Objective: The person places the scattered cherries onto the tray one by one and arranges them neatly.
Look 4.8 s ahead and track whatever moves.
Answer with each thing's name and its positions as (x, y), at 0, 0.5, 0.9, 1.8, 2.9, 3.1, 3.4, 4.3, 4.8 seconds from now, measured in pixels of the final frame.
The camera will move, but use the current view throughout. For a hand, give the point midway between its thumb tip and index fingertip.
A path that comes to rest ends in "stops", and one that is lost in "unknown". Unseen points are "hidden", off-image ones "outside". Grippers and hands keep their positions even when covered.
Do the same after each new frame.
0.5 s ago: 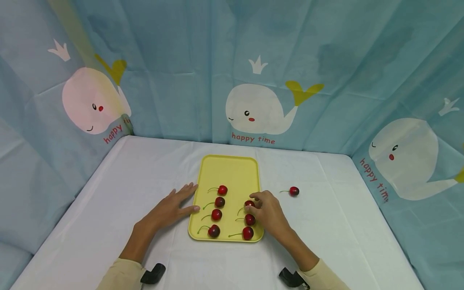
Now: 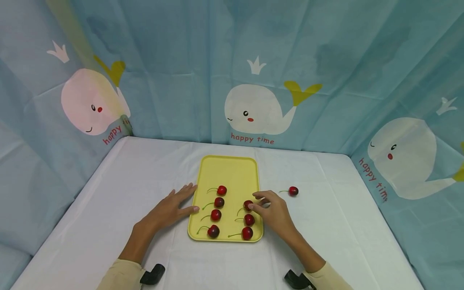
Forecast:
dark red cherry with stem: (293, 191) (293, 191) (293, 191) (293, 191) (293, 191) (293, 192) (293, 192) (288, 191) (281, 188)
right hand: (247, 202) (257, 198) (267, 194) (286, 188) (290, 191) (291, 192) (291, 193) (286, 191) (278, 189)

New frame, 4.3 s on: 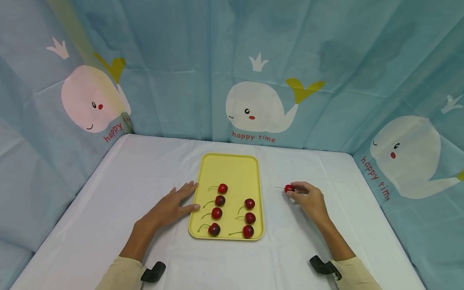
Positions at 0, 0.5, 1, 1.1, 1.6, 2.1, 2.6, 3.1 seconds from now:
dark red cherry with stem: (289, 189) (283, 187) (274, 186) (272, 186) (262, 189) (256, 189) (252, 189) hidden
right hand: (287, 190) (280, 188) (270, 188) (268, 188) (258, 189) (251, 190) (246, 190) unknown

